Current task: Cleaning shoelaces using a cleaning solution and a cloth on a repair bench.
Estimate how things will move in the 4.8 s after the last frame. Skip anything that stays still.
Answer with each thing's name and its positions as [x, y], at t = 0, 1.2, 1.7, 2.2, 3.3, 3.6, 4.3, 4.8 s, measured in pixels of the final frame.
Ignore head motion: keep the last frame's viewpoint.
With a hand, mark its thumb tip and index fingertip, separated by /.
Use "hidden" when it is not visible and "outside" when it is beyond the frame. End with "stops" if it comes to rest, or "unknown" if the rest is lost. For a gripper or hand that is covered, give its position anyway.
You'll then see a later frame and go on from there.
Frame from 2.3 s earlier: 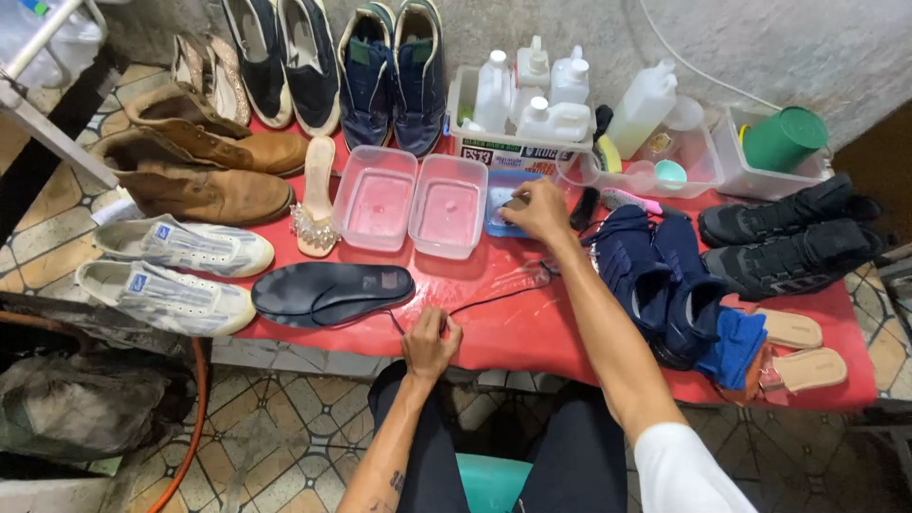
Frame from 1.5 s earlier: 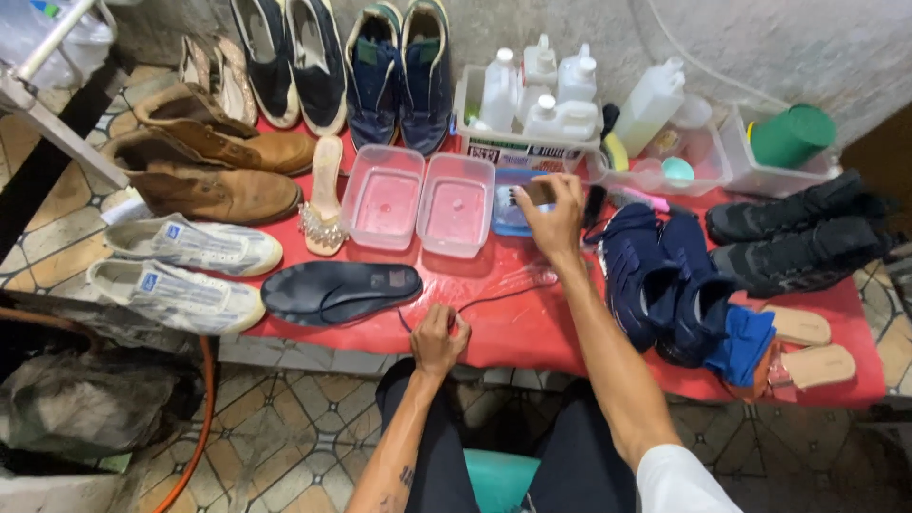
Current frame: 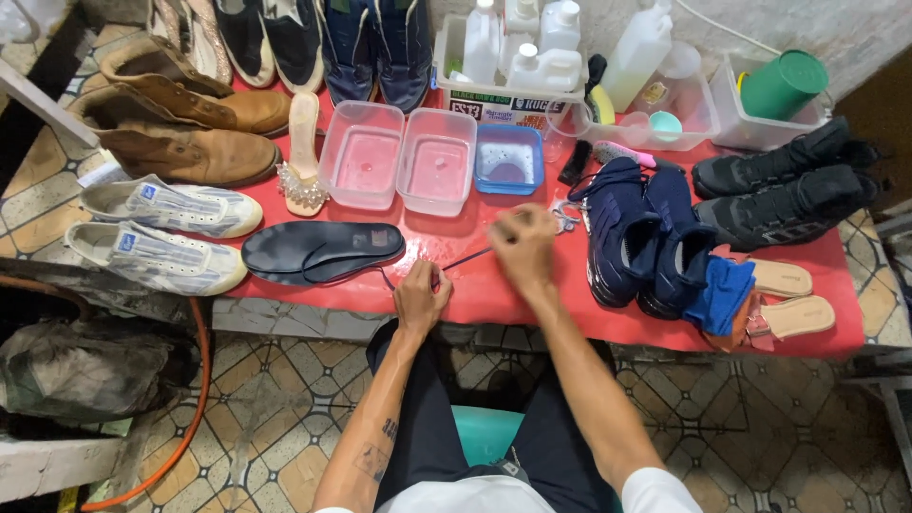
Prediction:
dark navy shoelace: [465, 259] [472, 258] [478, 253] [475, 255] [466, 280] [477, 266] [455, 272] [446, 274]
small wooden scrub brush: [516, 228] [528, 226] [544, 226] [530, 239] [485, 286] [526, 259] [489, 255] [483, 252]
left hand: [442, 275]/[437, 277] [442, 275]/[437, 276] [444, 274]/[438, 276] [443, 275]/[437, 277] [469, 275]/[463, 275] [455, 276]/[451, 275] [446, 279]/[439, 282] [435, 283]/[427, 286]
right hand: [491, 232]/[496, 219] [506, 226]/[513, 216] [523, 227]/[536, 214] [513, 240]/[523, 226] [472, 296]/[467, 282] [510, 266]/[516, 251] [467, 264]/[477, 250] [460, 257]/[463, 244]

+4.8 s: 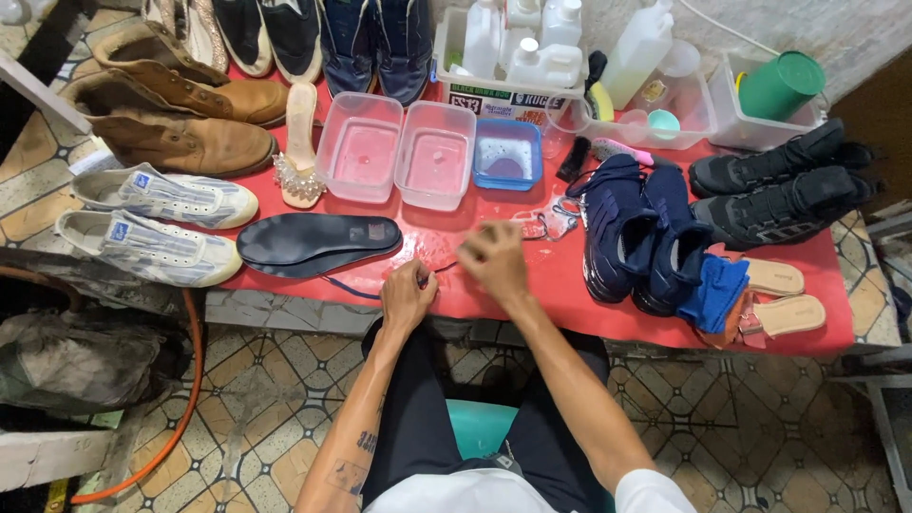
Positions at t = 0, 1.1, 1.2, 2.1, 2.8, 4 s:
small wooden scrub brush: [482, 247] [499, 234] [474, 249] [543, 232] [544, 224] [536, 222]
right hand: [458, 252]/[462, 239] [480, 236]/[483, 226] [455, 256]/[458, 242] [527, 231]/[534, 224] [522, 223]/[533, 212] [519, 220]/[528, 210]

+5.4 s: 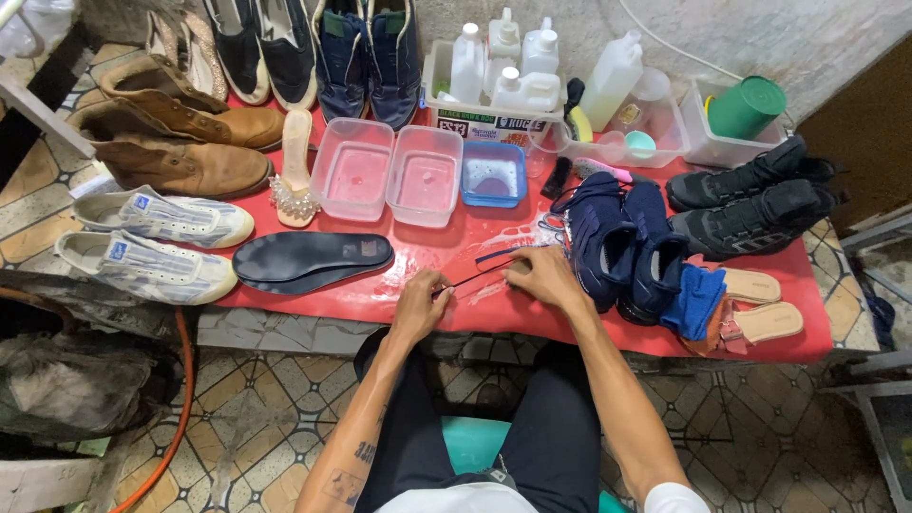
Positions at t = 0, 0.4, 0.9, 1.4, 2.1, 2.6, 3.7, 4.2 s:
dark navy shoelace: [482, 274] [462, 285] [460, 276] [452, 272] [458, 273] [450, 274] [434, 279] [448, 275]
small wooden scrub brush: [520, 269] [492, 262] [518, 250] [510, 257] [519, 250] [500, 258] [468, 262] [499, 247]
left hand: [451, 290]/[449, 287] [448, 290]/[441, 291] [421, 290]/[415, 297] stops
right hand: [505, 275]/[507, 258] [471, 267]/[480, 254] [497, 252]/[506, 240] [491, 257]/[498, 243] [501, 252]/[509, 237] [479, 262]/[483, 249] [449, 269]/[452, 253] [478, 249]/[482, 232]

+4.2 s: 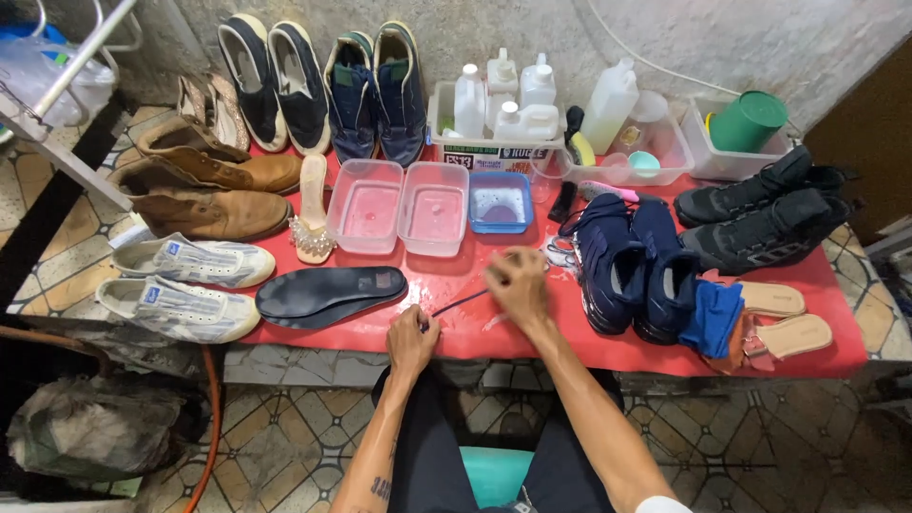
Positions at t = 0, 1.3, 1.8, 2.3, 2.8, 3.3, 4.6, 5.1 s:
dark navy shoelace: [459, 302] [446, 307] [471, 293] [486, 304] [489, 298] [498, 308] [489, 298] [504, 285]
small wooden scrub brush: [507, 272] [479, 289] [528, 264] [511, 309] [505, 320] [537, 288] [521, 264] [489, 200]
left hand: [432, 320]/[422, 328] [431, 320]/[421, 328] [436, 318]/[430, 325] [473, 312]/[470, 310] [481, 304]/[478, 304] [468, 318]/[469, 316] [467, 316]/[463, 317] [465, 310]/[464, 313]
right hand: [486, 275]/[489, 259] [461, 298]/[462, 280] [507, 263]/[513, 249] [494, 319]/[495, 308] [494, 329]/[494, 315] [521, 291]/[524, 277] [505, 271]/[507, 255] [480, 211]/[485, 197]

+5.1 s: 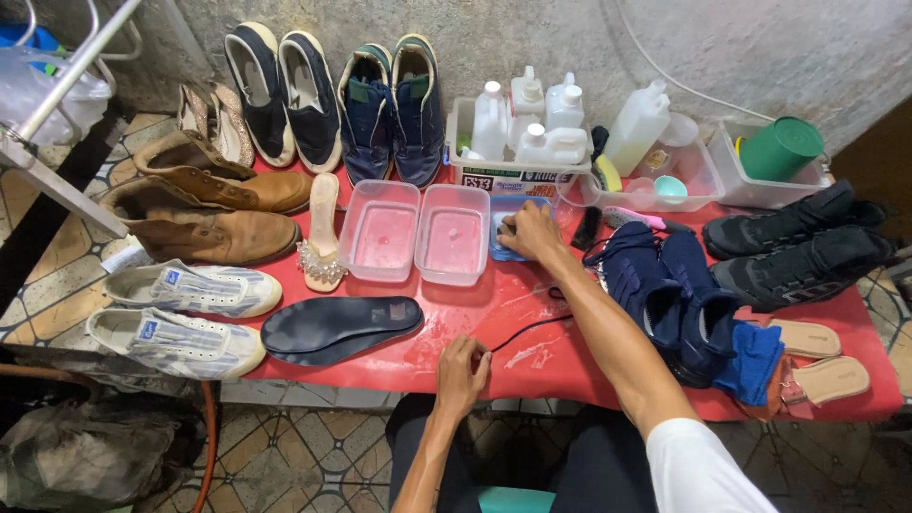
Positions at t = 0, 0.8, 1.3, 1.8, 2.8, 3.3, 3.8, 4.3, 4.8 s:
dark navy shoelace: [530, 326] [528, 330] [526, 338] [490, 360] [495, 347] [492, 348] [503, 341] [498, 341] [506, 337]
small wooden scrub brush: [510, 228] [522, 226] [530, 238] [515, 349] [554, 315] [562, 314] [574, 311] [555, 318] [553, 325]
left hand: [488, 353]/[486, 355] [485, 362]/[484, 358] [482, 369]/[487, 358] [483, 366]/[484, 362] [450, 370]/[448, 367] [438, 375]/[437, 373] [450, 371]/[448, 368] [459, 367]/[457, 366] [474, 360]/[473, 357]
right hand: [501, 239]/[506, 224] [506, 232]/[512, 214] [513, 241]/[525, 214] [498, 363]/[498, 339] [536, 321]/[543, 306] [542, 318]/[552, 302] [556, 316]/[565, 299] [537, 323]/[542, 307] [538, 330]/[540, 319]

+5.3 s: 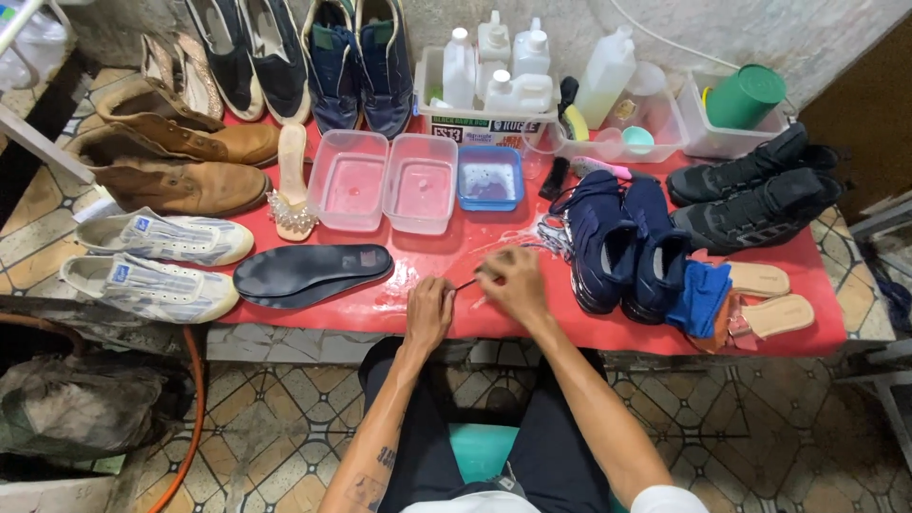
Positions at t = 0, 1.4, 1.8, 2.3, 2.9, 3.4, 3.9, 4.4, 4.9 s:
dark navy shoelace: [467, 284] [472, 279] [475, 277] [475, 275] [476, 274] [477, 273] [483, 267] [485, 267] [471, 278]
small wooden scrub brush: [496, 269] [503, 254] [507, 254] [505, 249] [508, 245] [511, 246] [522, 239] [528, 241] [512, 250]
right hand: [479, 280]/[483, 265] [486, 261]/[486, 247] [491, 262]/[498, 246] [492, 258]/[498, 249] [492, 254]/[494, 244] [496, 257]/[498, 247] [506, 243]/[511, 232] [513, 246]/[517, 234] [498, 255]/[500, 243]

